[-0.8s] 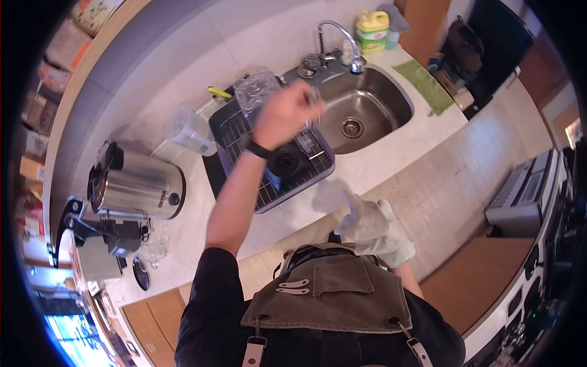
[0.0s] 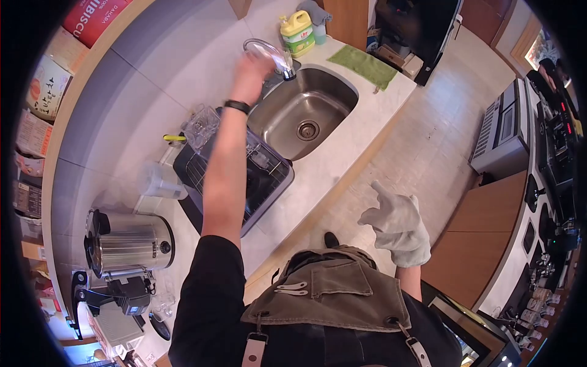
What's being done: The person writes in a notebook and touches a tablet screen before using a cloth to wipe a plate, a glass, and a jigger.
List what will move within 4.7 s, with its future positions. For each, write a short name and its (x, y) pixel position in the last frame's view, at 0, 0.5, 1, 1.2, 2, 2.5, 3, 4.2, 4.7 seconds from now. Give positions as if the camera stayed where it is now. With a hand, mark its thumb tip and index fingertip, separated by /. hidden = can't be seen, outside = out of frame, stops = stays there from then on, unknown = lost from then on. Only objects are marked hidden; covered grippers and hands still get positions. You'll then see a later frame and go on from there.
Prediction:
steel jigger: (278, 129) (308, 138) (297, 221) (315, 265) (508, 268) (528, 267) (551, 238) (549, 262) (540, 275)
pale green cloth: (399, 225) (342, 161) (325, 228) (343, 265) (508, 281) (522, 281) (549, 245) (546, 273) (538, 281)
left hand: (275, 64)/(271, 58) (309, 140)/(303, 128) (244, 208)/(259, 185) (288, 226)/(309, 220) (505, 268)/(507, 258) (524, 258)/(521, 265) (553, 215)/(551, 217) (548, 258)/(550, 266) (540, 268)/(541, 277)
right hand: (371, 223)/(368, 209) (323, 154)/(335, 136) (294, 224)/(299, 204) (317, 269)/(319, 251) (503, 277)/(510, 271) (527, 281)/(531, 275) (547, 241)/(555, 246) (547, 268)/(549, 270) (540, 275)/(540, 281)

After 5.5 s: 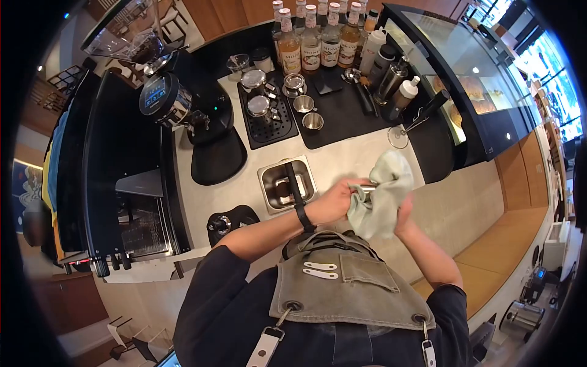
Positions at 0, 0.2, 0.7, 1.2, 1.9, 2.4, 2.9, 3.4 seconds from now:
steel jigger: (369, 189) (367, 188) (373, 194) (361, 188) (348, 197) (338, 113) hidden hidden
pale green cloth: (382, 195) (383, 190) (375, 201) (365, 193) (366, 204) (395, 216) (393, 237) (408, 243)
left hand: (367, 203)/(377, 192) (360, 196)/(370, 184) (358, 209)/(370, 195) (349, 191)/(360, 194) (354, 211)/(357, 192) (342, 127)/(340, 115) (325, 118)/(332, 110) (382, 124)/(382, 106)
right hand: (373, 196)/(382, 179) (375, 190)/(376, 179) (376, 199)/(376, 184) (361, 199)/(367, 187) (364, 207)/(364, 196) (396, 212)/(407, 205) (398, 234)/(407, 229) (420, 238)/(416, 226)

